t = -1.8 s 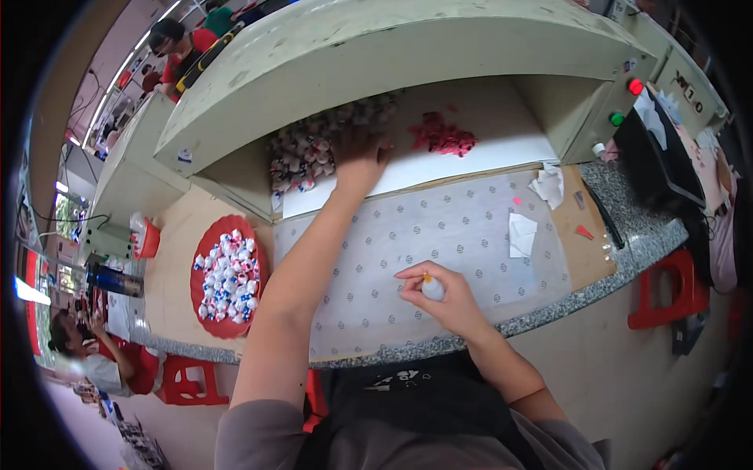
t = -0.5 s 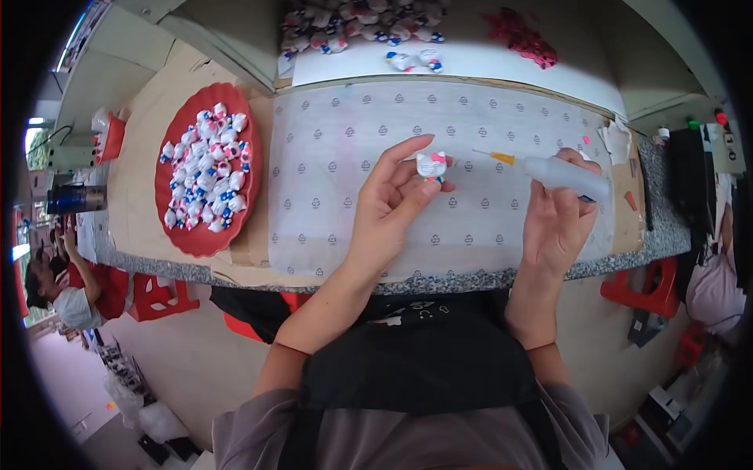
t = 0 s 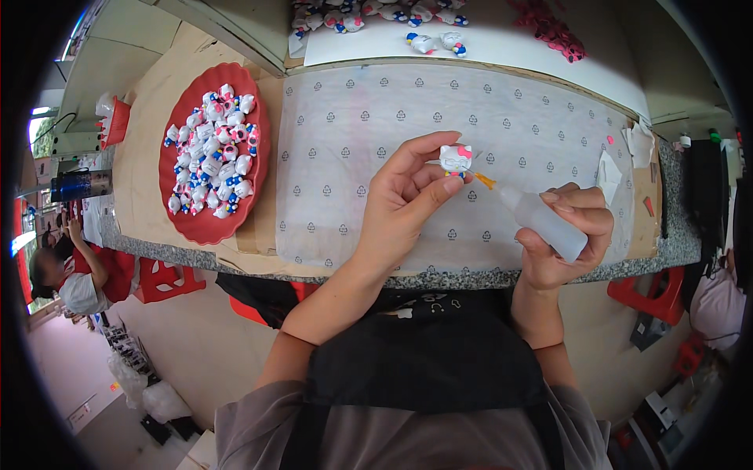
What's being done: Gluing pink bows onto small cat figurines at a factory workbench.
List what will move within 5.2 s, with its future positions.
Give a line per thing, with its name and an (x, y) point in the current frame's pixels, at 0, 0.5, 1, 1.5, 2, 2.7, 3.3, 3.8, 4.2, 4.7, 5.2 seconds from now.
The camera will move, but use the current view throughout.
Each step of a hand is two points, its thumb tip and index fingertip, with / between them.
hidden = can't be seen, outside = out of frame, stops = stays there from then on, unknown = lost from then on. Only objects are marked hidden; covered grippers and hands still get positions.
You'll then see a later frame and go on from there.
glue bottle with orange nozzle: (544, 222) (543, 226) (545, 225) (542, 228) (539, 231) (606, 180) (579, 60) (550, 184) (528, 189) (529, 190) (526, 201)
white cat figurine: (455, 160) (456, 161) (456, 163) (460, 166) (462, 172) (433, 155) (440, 160) (452, 160) (465, 172) (473, 186) (478, 197)
pink miniature sunglasses: hidden hidden hidden hidden hidden hidden hidden (490, 178) (466, 181) (474, 196) (477, 205)
right hand: (503, 236)/(560, 212) (500, 234)/(558, 212) (502, 231)/(561, 213) (499, 234)/(557, 215) (495, 235)/(554, 217) (582, 180)/(610, 164) (569, 58)/(583, 58) (502, 181)/(513, 172) (484, 186)/(490, 178) (482, 199)/(497, 170) (476, 212)/(486, 178)

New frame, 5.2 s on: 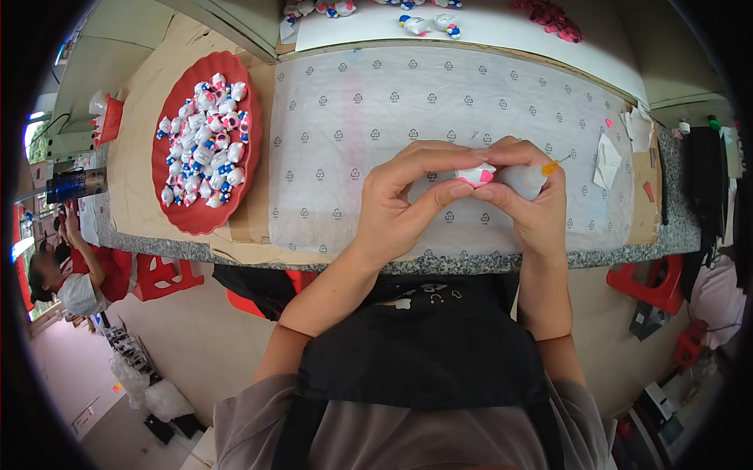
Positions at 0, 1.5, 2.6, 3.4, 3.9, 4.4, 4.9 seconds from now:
glue bottle with orange nozzle: (524, 180) (554, 162) (594, 149) (539, 198) (542, 201) (538, 205) (532, 207)
white cat figurine: (446, 23) (446, 23) (450, 131) (449, 136) (449, 138) (453, 142) (455, 147)
left hand: (466, 185)/(471, 156) (242, 119)/(201, 101) (460, 156)/(461, 115) (453, 162)/(446, 116) (456, 162)/(448, 116) (461, 167)/(453, 119) (463, 171)/(459, 128)
right hand: (472, 191)/(482, 157) (505, 163)/(524, 108) (594, 161)/(608, 136) (497, 214)/(555, 185) (499, 209)/(557, 188) (495, 216)/(552, 192) (489, 216)/(547, 192)

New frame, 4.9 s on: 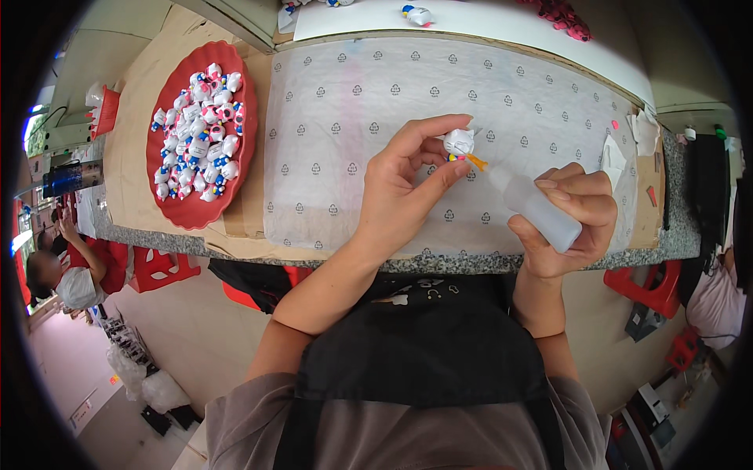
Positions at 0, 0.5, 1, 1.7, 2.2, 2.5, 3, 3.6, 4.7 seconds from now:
glue bottle with orange nozzle: (538, 210) (618, 163) (559, 29) (590, 115) (530, 169) (531, 165) (520, 167) (528, 175) (570, 154)
white cat figurine: (459, 143) (430, 121) (446, 124) (435, 125) (451, 140) (458, 142) (468, 153) (471, 155) (437, 125)
pink miniature sunglasses: hidden hidden hidden (530, 107) (459, 156) (460, 150) (472, 164) (468, 164) (441, 135)
left hand: (466, 168)/(464, 123) (441, 144)/(430, 98) (446, 148)/(437, 104) (444, 148)/(433, 102) (454, 161)/(452, 118) (459, 164)/(457, 123) (459, 169)/(465, 136) (463, 170)/(470, 137) (439, 142)/(430, 104)
right hand: (492, 217)/(554, 196) (589, 162)/(622, 136) (555, 36)/(555, 19) (542, 108)/(548, 101) (476, 159)/(486, 151) (479, 156)/(488, 148) (467, 172)/(475, 134) (475, 174)/(480, 142) (556, 156)/(569, 116)

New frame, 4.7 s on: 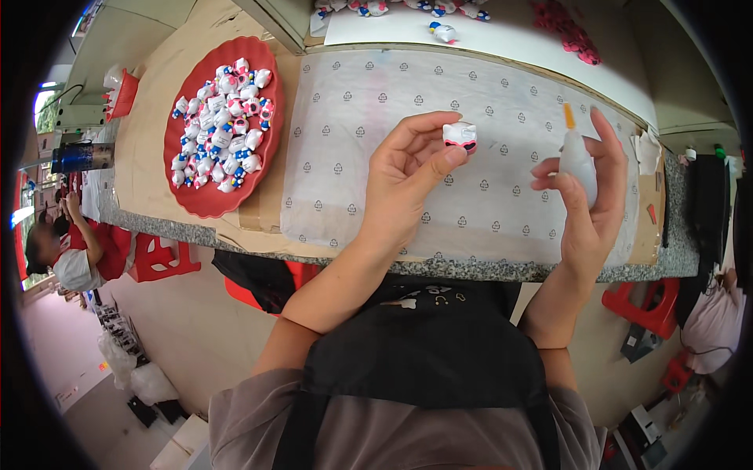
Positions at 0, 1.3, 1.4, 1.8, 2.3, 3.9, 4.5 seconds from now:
glue bottle with orange nozzle: (576, 168) (549, 210) (549, 210) (548, 210) (547, 209) (633, 151) (554, 191)
white cat figurine: (459, 136) (457, 142) (458, 143) (458, 143) (454, 141) (441, 139) (471, 152)
pink miniature sunglasses: (461, 146) (454, 151) (454, 152) (456, 153) (451, 150) (441, 148) (472, 164)
tiny pink bow: (619, 143) (619, 143) (619, 143) (619, 143) (619, 143) hidden (515, 152)
left hand: (460, 152)/(452, 117) (464, 161)/(455, 122) (464, 162)/(456, 123) (465, 164)/(457, 125) (463, 163)/(449, 127) (447, 154)/(436, 119) (475, 175)/(475, 131)
right hand: (565, 169)/(577, 134) (507, 219)/(564, 196) (507, 218)/(564, 195) (506, 219)/(563, 196) (505, 215)/(563, 194) (622, 146)/(630, 145) (519, 160)/(522, 148)

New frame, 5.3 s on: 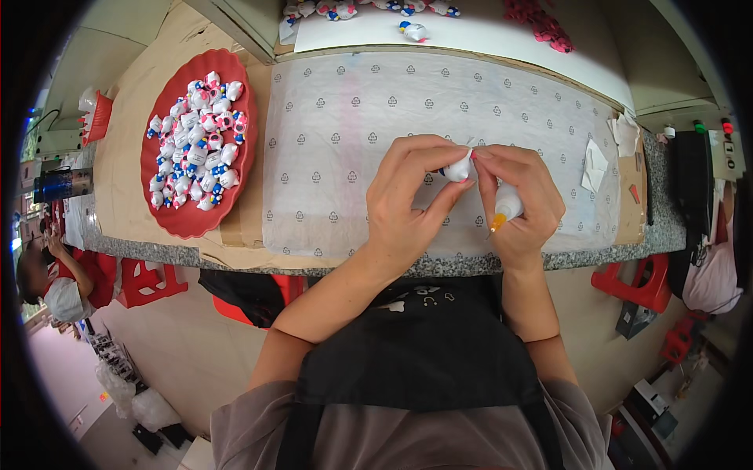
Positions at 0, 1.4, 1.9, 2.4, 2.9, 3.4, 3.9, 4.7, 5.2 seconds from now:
glue bottle with orange nozzle: (508, 202) (535, 192) (503, 204) (509, 190) (525, 198) (520, 181) (613, 211) (613, 197) (623, 208)
white cat figurine: (456, 167) (454, 152) (462, 181) (468, 167) hidden hidden hidden hidden hidden
pink miniature sunglasses: hidden (462, 158) (458, 181) (466, 167) hidden hidden hidden hidden hidden
crumpled white tissue: (624, 133) (624, 133) (624, 133) (624, 133) (624, 133) (624, 133) (627, 136) (638, 160) (654, 167)
left hand: (463, 181)/(459, 152) (457, 168)/(450, 131) (445, 158)/(445, 160) (451, 149)/(451, 150) (243, 136)/(238, 131) (443, 63)/(443, 43) (616, 127)/(627, 127) (636, 150)/(636, 154) (650, 167)/(650, 167)
right hand: (482, 170)/(488, 155) (489, 177)/(507, 147) (462, 197)/(466, 159) (467, 182)/(471, 148) (486, 189)/(504, 156) (510, 179)/(523, 151) (627, 197)/(626, 178) (630, 179)/(624, 164) (642, 185)/(628, 178)

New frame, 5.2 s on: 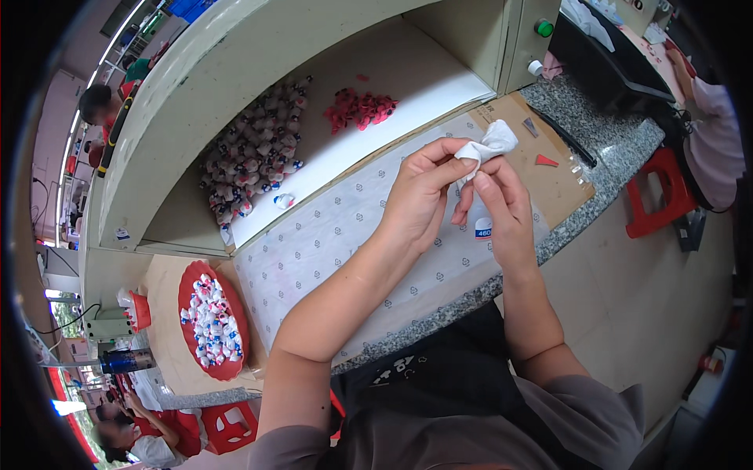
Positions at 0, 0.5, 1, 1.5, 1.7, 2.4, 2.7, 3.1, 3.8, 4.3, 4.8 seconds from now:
glue bottle with orange nozzle: (481, 214) (542, 220) (519, 241) (433, 250) (429, 245) (373, 218) (341, 277) (336, 297) stops
white cat figurine: hidden hidden hidden hidden (280, 232) (305, 274) (307, 275) (308, 276) (310, 276) (314, 276) (319, 278)
crumpled white tissue: (487, 146) (536, 109) (499, 123) stops
left hand: (472, 157)/(479, 153) (509, 91)/(514, 81) (393, 126)/(399, 105) (264, 155)/(259, 142) (271, 236)/(272, 212) (298, 285)/(297, 257) (310, 290)/(295, 259) (314, 290)/(298, 260) (316, 291)/(302, 262) (320, 292)/(307, 262) (328, 294)/(310, 264)
right hand: (483, 177)/(470, 182) (545, 182)/(536, 185) (527, 203)/(516, 206) (429, 254)/(419, 228) (421, 250)/(421, 219) (365, 225)/(378, 190) (329, 302)/(354, 252) (328, 320)/(335, 280) stops

